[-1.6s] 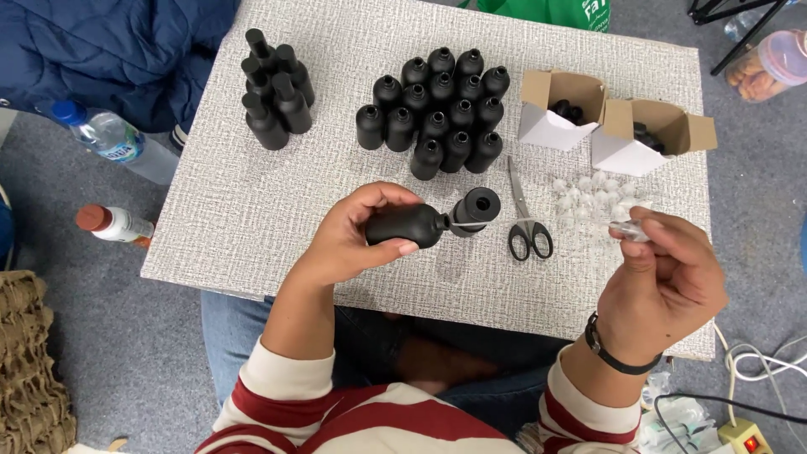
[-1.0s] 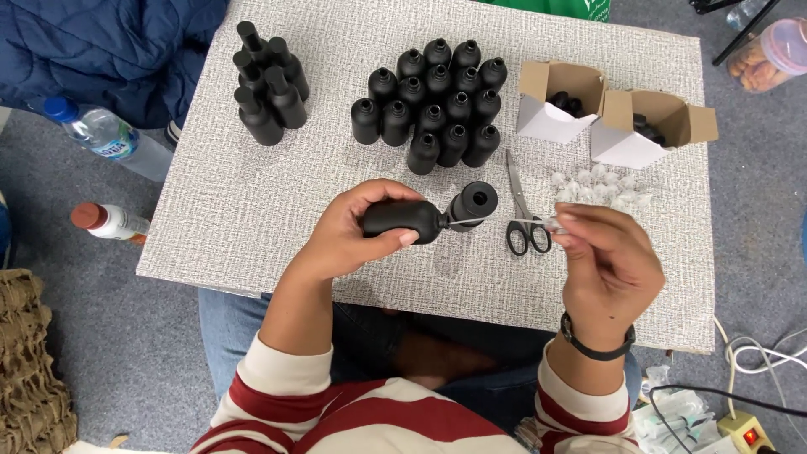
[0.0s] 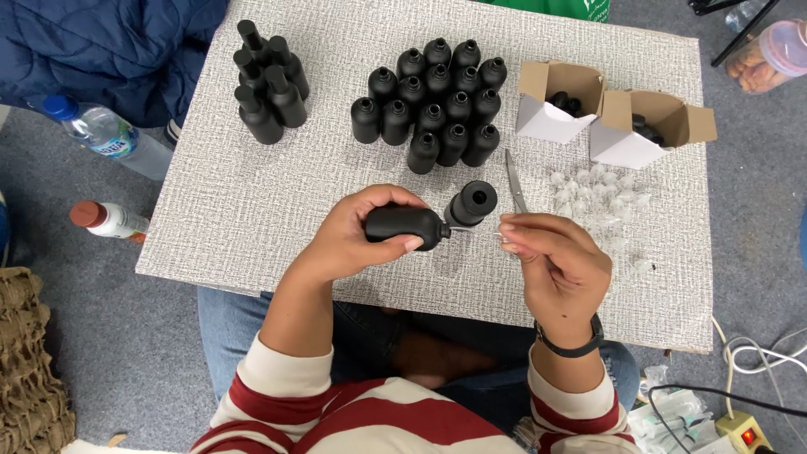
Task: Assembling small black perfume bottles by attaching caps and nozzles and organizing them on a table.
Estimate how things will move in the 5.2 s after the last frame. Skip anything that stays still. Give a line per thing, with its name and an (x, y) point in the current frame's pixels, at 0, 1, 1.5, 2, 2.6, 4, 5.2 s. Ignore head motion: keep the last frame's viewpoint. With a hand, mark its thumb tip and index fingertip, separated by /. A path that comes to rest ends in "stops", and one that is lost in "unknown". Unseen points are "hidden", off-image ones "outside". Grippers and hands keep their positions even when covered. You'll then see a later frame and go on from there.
matte black perfume bottle: (405, 228) (408, 231) (412, 234) (414, 234) (419, 239) (422, 240) (425, 241)
clear spray nozzle with dip tube: (504, 233) (481, 239) (477, 240) (475, 239) (465, 243) (468, 240) (470, 238)
left hand: (415, 244)/(420, 210) (421, 248)/(425, 216) (425, 250)/(429, 219) (426, 248)/(430, 219) (432, 251)/(436, 224) (431, 226)/(436, 233) (437, 232)/(439, 231)
right hand: (510, 237)/(503, 235) (488, 242)/(484, 238) (484, 244)/(480, 238) (480, 243)/(478, 238) (465, 246)/(468, 240) (466, 248)/(471, 231) (468, 237)/(467, 229)

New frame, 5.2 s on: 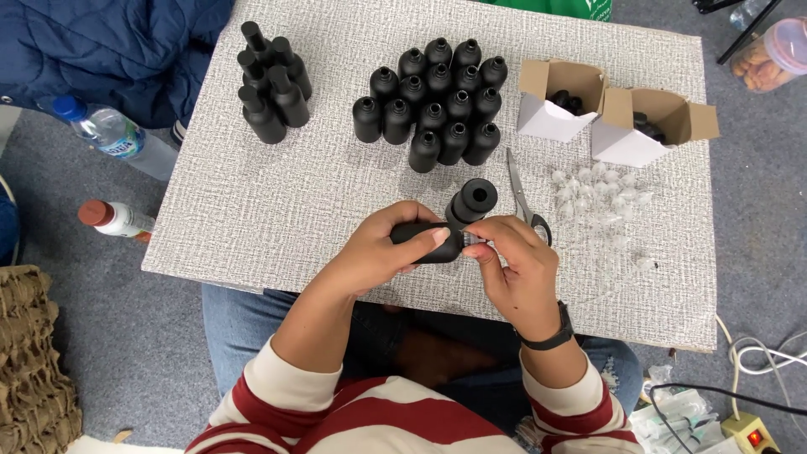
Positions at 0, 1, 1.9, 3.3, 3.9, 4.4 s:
matte black perfume bottle: (426, 242) (403, 221) (363, 213) (358, 206) (360, 206) (402, 255)
clear spray nozzle with dip tube: (470, 240) (395, 205) (371, 178) (363, 169) (367, 169) (433, 215)
small black collar cap: hidden hidden hidden (590, 97) (528, 193) (492, 226)
left hand: (438, 234)/(440, 232) (413, 234)/(403, 198) (345, 187)/(375, 177) (341, 183)/(372, 176) (343, 182)/(374, 176) (402, 277)/(416, 214)
right hand: (468, 239)/(468, 230) (595, 156)/(596, 162) (557, 97)/(562, 108) (586, 83)/(581, 66) (535, 205)/(546, 170) (506, 239)/(507, 216)

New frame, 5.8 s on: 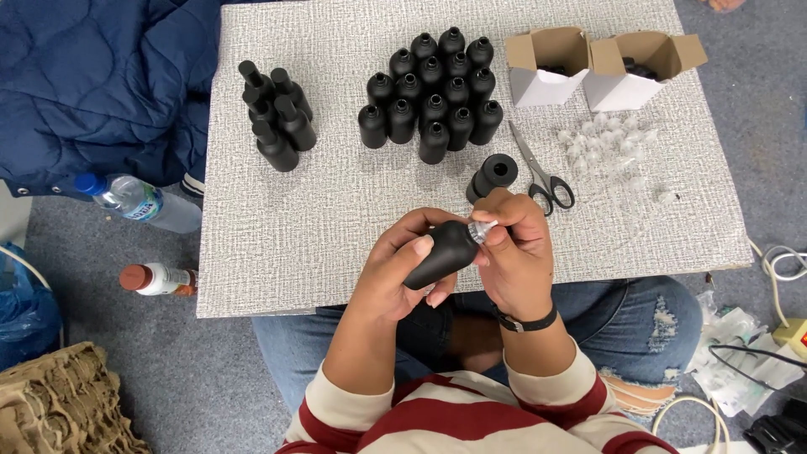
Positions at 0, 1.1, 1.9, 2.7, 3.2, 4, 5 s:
matte black perfume bottle: (440, 253) (436, 251) (429, 237) (426, 242) (426, 238) (423, 230) (421, 227)
clear spray nozzle with dip tube: (480, 231) (484, 232) (472, 212) (470, 228) (469, 215) (469, 225) (465, 224)
small black collar cap: hidden (524, 232) (504, 211) (495, 208) (489, 206) (484, 225) (478, 224)
left hand: (424, 242)/(460, 221) (443, 263)/(447, 218) (431, 242)/(440, 209) (425, 235)/(437, 223) (426, 230)/(436, 218) (426, 230)/(429, 208) (421, 209)/(426, 208)
right hand: (499, 227)/(482, 224) (486, 233)/(481, 220) (512, 200)/(503, 192) (473, 226)/(465, 220) (487, 216)/(491, 185) (489, 232)/(491, 212) (477, 225)/(477, 214)

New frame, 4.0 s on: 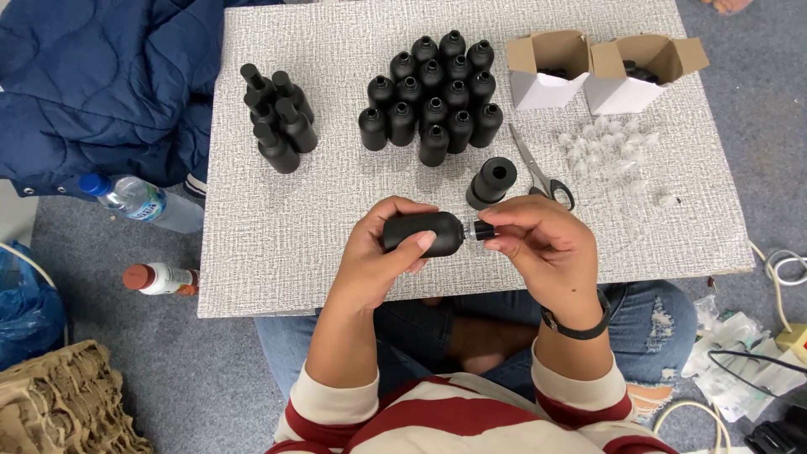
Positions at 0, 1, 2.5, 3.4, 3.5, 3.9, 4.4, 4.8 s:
matte black perfume bottle: (424, 235) (422, 232) (438, 254) (449, 261) (450, 260) (454, 257) (431, 243) (425, 240)
clear spray nozzle with dip tube: (469, 230) (465, 229) (486, 252) (494, 255) (495, 255) (498, 251) (478, 240) (464, 236)
small black collar cap: (484, 230) (478, 229) (496, 251) (501, 249) (502, 248) (504, 247) (490, 238) (474, 233)
left hand: (426, 235)/(429, 212) (421, 214)/(427, 212) (443, 278)/(447, 255) (457, 284)/(454, 261) (458, 284)/(455, 255) (462, 283)/(459, 250) (436, 269)/(438, 250) (433, 259)/(433, 240)
right hand: (490, 237)/(492, 216) (477, 230)/(477, 220) (494, 265)/(497, 244) (500, 253)/(491, 250) (508, 243)/(489, 244) (508, 223)/(501, 260) (493, 248)/(484, 229) (475, 233)/(461, 223)

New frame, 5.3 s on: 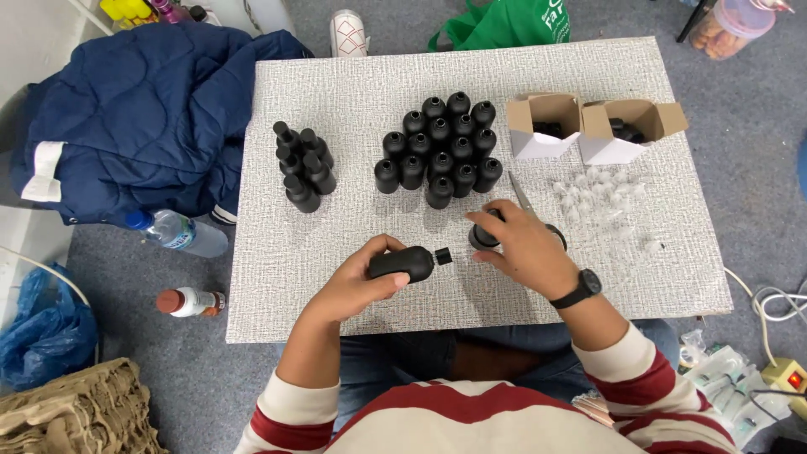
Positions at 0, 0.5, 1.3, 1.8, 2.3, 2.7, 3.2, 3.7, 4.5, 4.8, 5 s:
matte black perfume bottle: (401, 265) (376, 244) (422, 241) (431, 272) (441, 297) (444, 291) (442, 287) (441, 284) (429, 293) (437, 291) (441, 290)
clear spray nozzle with dip tube: (435, 257) (413, 243) (464, 243) hidden hidden hidden hidden hidden hidden hidden hidden
small black collar cap: (443, 256) (423, 242) (475, 243) (472, 270) hidden hidden hidden hidden hidden hidden hidden
black cylindrical pressing tool: (485, 231) (527, 230) (518, 247) (512, 269) (515, 296) (518, 291) (516, 288) (513, 285) (502, 283) (513, 275) (519, 284)
left hand: (404, 278)/(408, 257) (376, 246)/(384, 234) (425, 247)/(423, 229) (444, 297)/(433, 262) (456, 323)/(451, 288) (458, 318)/(455, 280) (454, 316)/(452, 273) (452, 313)/(451, 268) (433, 308)/(434, 288) (442, 291)/(445, 292) (458, 301)/(451, 302)
right hand: (477, 254)/(473, 214) (553, 221)/(537, 230) (508, 278)/(526, 221) (507, 289)/(505, 236) (501, 318)/(501, 269) (503, 312)/(503, 261) (501, 314)/(501, 260) (495, 317)/(494, 259) (505, 304)/(494, 255) (526, 302)/(506, 243) (521, 309)/(511, 253)

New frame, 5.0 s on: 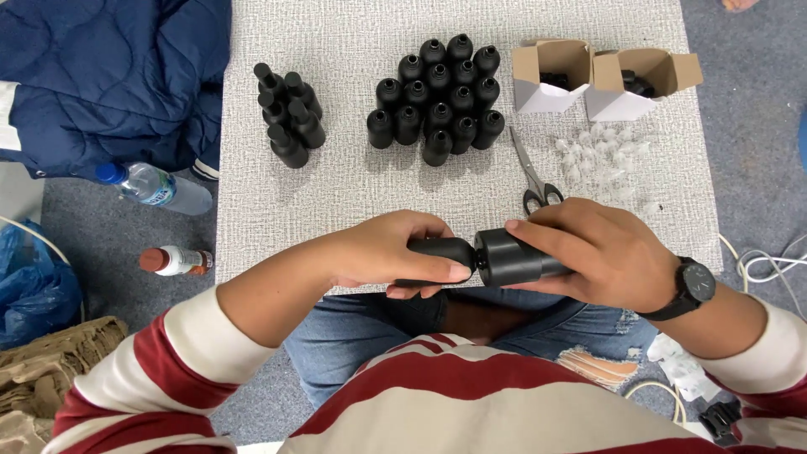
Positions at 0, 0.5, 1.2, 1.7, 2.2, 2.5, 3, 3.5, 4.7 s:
matte black perfume bottle: (438, 261) (445, 266) (442, 259) (437, 252) (428, 257) (435, 278) (438, 274) (454, 282) (421, 264)
black cylindrical pressing tool: (520, 255) (525, 260) (519, 258) (510, 251) (509, 244) (516, 248) (517, 255) (530, 270) (485, 252)
left hand: (456, 272)/(447, 273) (457, 291)/(445, 264) (450, 292)/(442, 249) (439, 282)/(434, 237) (444, 267)/(442, 253) (436, 274)/(460, 276) (457, 254)/(452, 298) (469, 311)/(457, 300) (425, 276)/(426, 257)
right hand: (520, 280)/(513, 222) (525, 280)/(520, 232) (515, 286)/(514, 227) (504, 288)/(497, 225) (508, 287)/(497, 217) (538, 275)/(504, 225) (514, 277)/(515, 225) (537, 287)/(524, 242) (486, 276)/(477, 230)

